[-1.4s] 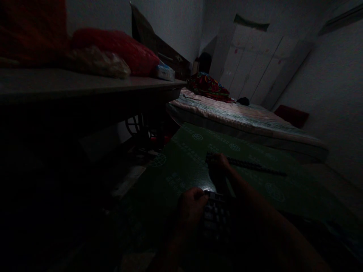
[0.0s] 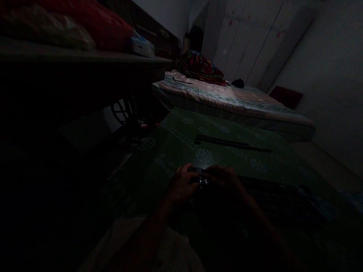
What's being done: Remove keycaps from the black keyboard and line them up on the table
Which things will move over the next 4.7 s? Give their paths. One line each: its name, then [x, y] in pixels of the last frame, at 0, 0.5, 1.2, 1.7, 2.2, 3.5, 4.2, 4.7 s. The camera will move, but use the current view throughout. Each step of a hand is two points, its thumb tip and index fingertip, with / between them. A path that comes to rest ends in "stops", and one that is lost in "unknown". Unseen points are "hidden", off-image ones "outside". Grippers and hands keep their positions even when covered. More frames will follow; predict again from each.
black keycap: hidden hidden hidden hidden hidden [201, 163] [200, 144] [200, 144]
wire keycap puller: hidden [209, 162] [215, 159] [218, 159] hidden hidden hidden hidden
left hand: [197, 185]/[201, 179] [196, 187]/[202, 180] [199, 184]/[202, 179] [195, 182]/[201, 177] [194, 178]/[198, 175] [194, 170]/[192, 165] [195, 173]/[194, 171] [197, 175]/[196, 173]
right hand: [206, 177]/[204, 177] [200, 176]/[200, 178] [200, 172]/[200, 176] [202, 169]/[202, 173] [197, 173]/[195, 177] [201, 167]/[197, 165] [201, 147]/[200, 146] [202, 146]/[201, 146]

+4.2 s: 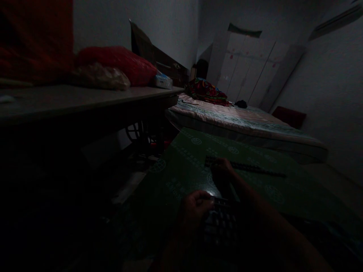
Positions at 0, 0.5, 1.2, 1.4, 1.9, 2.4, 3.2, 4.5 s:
wire keycap puller: hidden hidden hidden hidden hidden hidden [235, 188] [255, 192]
left hand: [214, 202]/[211, 199] [215, 205]/[213, 201] [213, 200]/[211, 198] [214, 202]/[213, 199] [219, 214]/[223, 208] [221, 217]/[228, 208] [217, 216]/[226, 207] [226, 208]/[223, 201]
right hand: [213, 168]/[212, 167] [214, 168]/[212, 167] [215, 163]/[215, 165] [228, 160]/[223, 168] [236, 202]/[234, 201] [229, 207]/[227, 207] [225, 205]/[226, 211] [239, 195]/[237, 199]

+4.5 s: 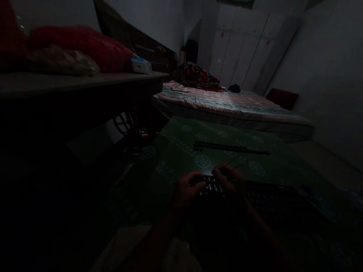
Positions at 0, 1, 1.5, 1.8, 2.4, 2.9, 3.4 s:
black keycap: [214, 173] [204, 161] [205, 151] stops
left hand: [205, 184]/[205, 178] [196, 173]/[195, 172] [198, 177]/[197, 177] stops
right hand: [215, 171]/[214, 175] [207, 164]/[203, 164] [208, 153]/[206, 152] [207, 153]/[205, 152] [207, 152]/[206, 152] stops

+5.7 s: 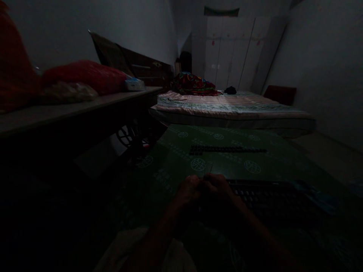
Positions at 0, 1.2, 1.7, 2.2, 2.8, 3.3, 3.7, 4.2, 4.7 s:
black keycap: hidden hidden [198, 178] [193, 176] [206, 155] stops
left hand: [199, 192]/[202, 192] [202, 187]/[205, 183] [194, 182]/[195, 180] [191, 181]/[191, 179] [188, 180]/[190, 182] [189, 181]/[190, 182] [188, 180]/[190, 183] [190, 180]/[191, 182] [204, 190]/[205, 186]
right hand: [203, 182]/[205, 189] [206, 180]/[203, 180] [203, 181]/[199, 177] [195, 182]/[194, 180] [208, 156]/[207, 155] [208, 156]/[207, 154] [208, 156]/[207, 154] [210, 147]/[211, 153] [219, 173]/[217, 172]

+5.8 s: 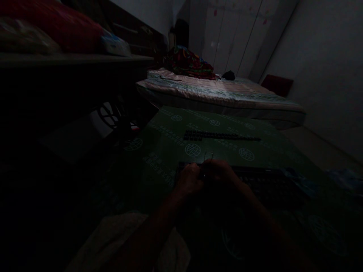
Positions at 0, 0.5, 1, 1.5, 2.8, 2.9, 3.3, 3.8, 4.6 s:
black keycap: hidden hidden hidden hidden [201, 154] [205, 143] [204, 140] stops
wire keycap puller: [208, 157] [209, 154] [214, 153] [220, 153] hidden hidden hidden hidden hidden
left hand: [200, 179]/[201, 177] [200, 178]/[201, 176] [198, 178]/[202, 177] [201, 175]/[205, 172] [193, 167]/[191, 160] [191, 166]/[189, 160] [190, 169]/[191, 165] stops
right hand: [204, 171]/[202, 171] [202, 169]/[201, 172] [204, 166]/[205, 171] [208, 162]/[208, 167] [204, 158]/[200, 156] [205, 147]/[203, 146] [206, 142]/[203, 140] [206, 142]/[203, 140] [205, 139]/[204, 138]

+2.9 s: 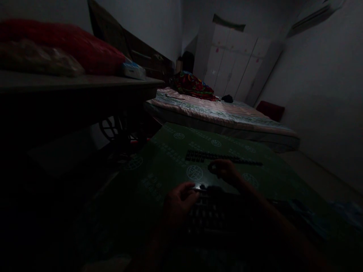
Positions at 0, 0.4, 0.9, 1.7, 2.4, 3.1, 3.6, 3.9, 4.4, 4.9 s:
wire keycap puller: hidden hidden hidden hidden hidden [226, 182] [226, 184] [229, 184] [234, 183] hidden
left hand: [198, 194]/[195, 187] [196, 198]/[196, 192] [196, 199]/[197, 194] [197, 198]/[197, 195] [206, 202]/[207, 198] [214, 208]/[213, 209] [213, 209]/[212, 211] [212, 209]/[214, 208] [214, 207]/[215, 205] [214, 200]/[217, 194]
right hand: [211, 172]/[209, 170] [210, 165]/[207, 162] [210, 164]/[207, 161] [210, 161]/[208, 160] [233, 191]/[228, 190] [220, 200]/[216, 199] [216, 200]/[214, 203] [217, 195]/[216, 199] [222, 192]/[222, 197] [222, 192]/[219, 194]

